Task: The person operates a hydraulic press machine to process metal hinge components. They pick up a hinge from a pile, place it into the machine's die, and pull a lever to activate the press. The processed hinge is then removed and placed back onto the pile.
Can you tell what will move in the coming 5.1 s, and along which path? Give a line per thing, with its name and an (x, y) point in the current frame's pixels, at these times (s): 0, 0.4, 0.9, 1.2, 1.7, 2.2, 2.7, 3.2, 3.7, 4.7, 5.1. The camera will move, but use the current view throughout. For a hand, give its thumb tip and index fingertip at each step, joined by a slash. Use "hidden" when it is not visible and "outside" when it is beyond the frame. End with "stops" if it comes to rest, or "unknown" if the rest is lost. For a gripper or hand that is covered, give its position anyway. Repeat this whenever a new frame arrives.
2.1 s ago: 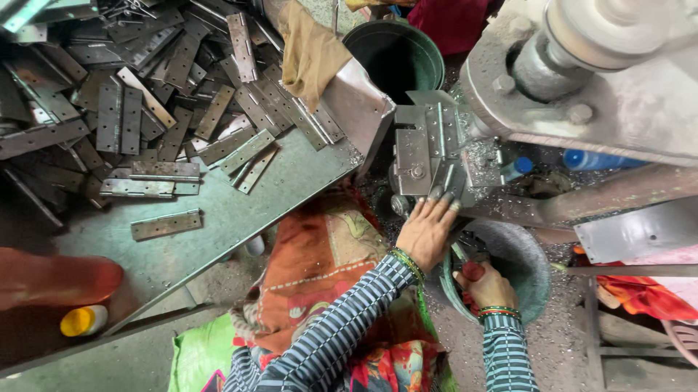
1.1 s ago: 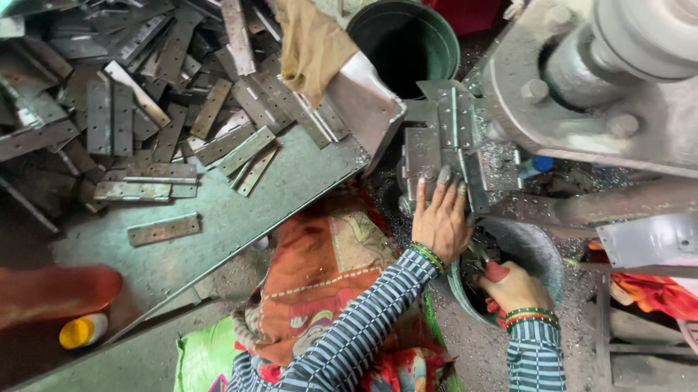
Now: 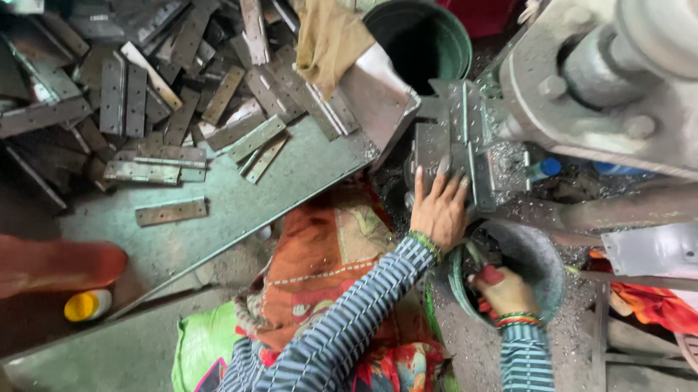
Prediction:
steel hinge: (471, 174) (468, 155) (467, 158) (465, 147) (466, 133) (467, 125) (470, 203) (476, 164) (471, 182) (462, 178) (468, 180)
left hand: (468, 210)/(465, 175) (463, 199)/(460, 166) (457, 201)/(459, 173) (462, 185)/(459, 160) (463, 166)/(460, 135) (464, 155)/(462, 124) (451, 219)/(465, 198) (477, 186)/(475, 168) (484, 203)/(462, 195) (464, 225)/(471, 190) (475, 215)/(462, 178)

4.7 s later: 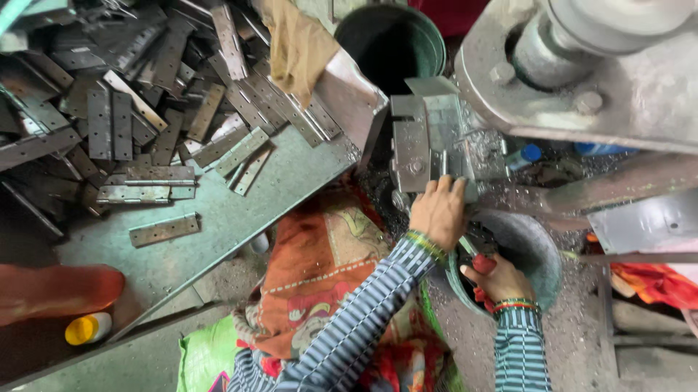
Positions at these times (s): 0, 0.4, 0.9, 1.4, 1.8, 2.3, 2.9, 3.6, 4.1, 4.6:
red-handled metal lever: (469, 247) (477, 244) (471, 248) (464, 250) (461, 252) (462, 251) (458, 251) (464, 242) (462, 231) (464, 230)
steel hinge: (445, 172) (451, 174) (451, 162) (447, 153) (448, 150) (445, 137) (443, 120) hidden hidden hidden
steel hinge: (165, 230) (165, 230) (165, 230) (165, 230) (165, 230) (165, 230) (165, 230) (165, 230) (165, 230) (187, 218)
left hand: (452, 217)/(455, 183) (461, 207)/(445, 172) (448, 199)/(442, 168) (447, 190)/(443, 162) (444, 195)/(443, 164) (438, 172)/(442, 147) (432, 147)/(438, 125) (443, 168)/(445, 141) (195, 219)/(190, 200) (182, 236)/(174, 218)
right hand: (461, 269)/(479, 268) (474, 268)/(492, 273) (468, 271)/(481, 274) (462, 268)/(477, 269) (455, 266)/(469, 266) (460, 271)/(477, 272) (457, 268)/(476, 266) (460, 266)/(478, 264) (456, 256)/(473, 259) (456, 256)/(480, 253)

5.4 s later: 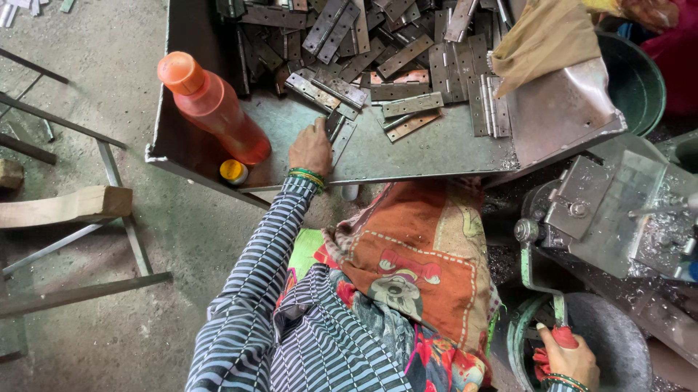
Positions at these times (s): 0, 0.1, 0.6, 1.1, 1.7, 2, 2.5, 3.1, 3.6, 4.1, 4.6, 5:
red-handled metal lever: (558, 305) (558, 304) (551, 312) (547, 315) (544, 318) (566, 325) (554, 322) (556, 321) (550, 318) (552, 312) (549, 316) (568, 321)
steel hinge: (336, 131) (334, 129) (496, 175) (591, 251) (603, 236) (606, 235) (611, 214) (618, 197) (624, 190) (598, 267) (602, 232) (603, 239)
left hand: (327, 141)/(321, 118) (323, 142)/(318, 123) (481, 190)/(480, 171) (571, 261)/(582, 231) (591, 270)/(597, 232) (587, 268)/(597, 228) (584, 250)/(597, 222) (594, 221)/(613, 198) (605, 219)/(617, 189) (571, 273)/(594, 273) (594, 287)/(611, 263) (582, 279)/(595, 235)
right hand: (537, 324)/(562, 335) (538, 325)/(560, 337) (534, 330)/(551, 341) (531, 331)/(551, 342) (530, 330)/(544, 336) (547, 345)/(556, 359) (538, 342)/(546, 355) (540, 344)/(550, 356) (535, 333)/(546, 343) (537, 331)/(561, 338) (532, 328)/(553, 335) (550, 339)/(565, 354)

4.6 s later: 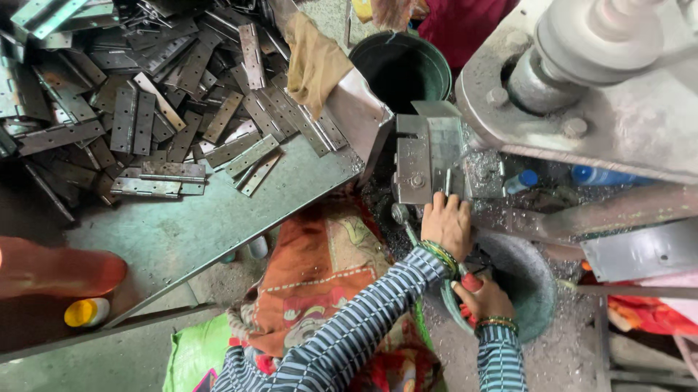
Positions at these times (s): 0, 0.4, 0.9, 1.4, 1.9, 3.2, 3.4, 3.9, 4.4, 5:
steel hinge: (448, 185) (452, 189) (452, 182) (450, 170) (451, 158) hidden hidden hidden hidden hidden
steel hinge: (252, 156) (252, 156) (252, 156) (252, 156) (252, 156) (252, 156) (251, 152) (262, 165) (272, 171) (443, 202)
steel hinge: (260, 173) (260, 173) (260, 173) (260, 173) (260, 173) (260, 173) (260, 173) (271, 186) (280, 192) (271, 186)
left hand: (464, 231)/(465, 206) (454, 229)/(444, 190) (450, 222)/(445, 184) (453, 206)/(443, 175) (445, 190)/(446, 164) (320, 193)/(320, 169) (256, 168)/(244, 148) (259, 180)/(249, 173) (281, 185)/(276, 188) (422, 233)/(420, 198)
right hand: (452, 286)/(472, 280) (466, 288)/(483, 292) (464, 291)/(478, 297) (458, 290)/(474, 291) (457, 287)/(473, 291) (455, 282)/(468, 287) (457, 282)/(470, 286) (457, 284)/(471, 289) (453, 282)/(467, 285) (453, 286)/(473, 284)

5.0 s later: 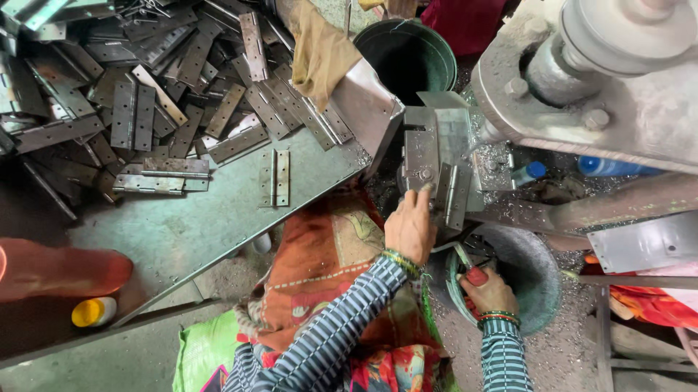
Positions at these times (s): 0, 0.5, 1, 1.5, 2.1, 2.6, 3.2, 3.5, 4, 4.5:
steel hinge: (450, 195) (457, 179) (456, 165) (457, 152) (458, 151) (455, 142) (455, 137) (455, 134) (466, 194) (472, 168)
left hand: (428, 226)/(425, 191) (467, 212)/(452, 183) (460, 203)/(450, 168) (462, 185)/(453, 158) (460, 187)/(451, 156) (455, 171)/(451, 145) (445, 156)/(448, 139) (447, 163)/(450, 135) (449, 219)/(460, 190) (474, 191)/(473, 168)
right hand: (457, 277)/(477, 275) (461, 281)/(479, 276) (466, 282)/(481, 285) (468, 284)/(483, 287) (470, 285)/(486, 290) (469, 286)/(482, 291) (471, 284)/(489, 287) (460, 279)/(470, 285) (467, 278)/(480, 280) (462, 276)/(479, 275)

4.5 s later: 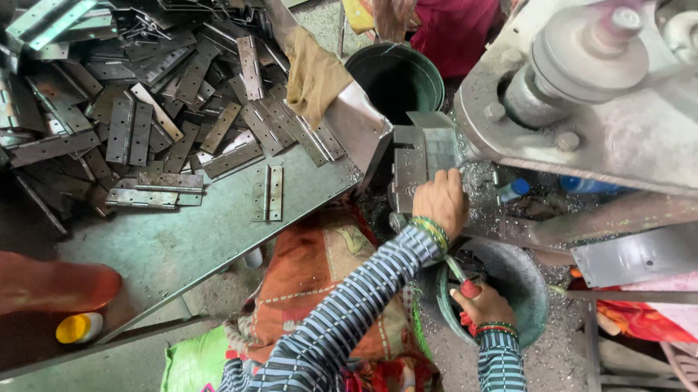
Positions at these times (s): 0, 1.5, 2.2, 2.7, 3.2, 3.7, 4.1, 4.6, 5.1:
steel hinge: (459, 185) (445, 190) (447, 203) (448, 200) (449, 199) (445, 184) (445, 183) (445, 184) (443, 170)
left hand: (461, 207)/(460, 185) (453, 224)/(440, 192) (456, 237)/(439, 203) (457, 233)/(441, 200) (456, 238)/(441, 205) (449, 220)/(438, 187) (443, 223)/(438, 192) (439, 227)/(439, 199) (436, 200)/(440, 179)

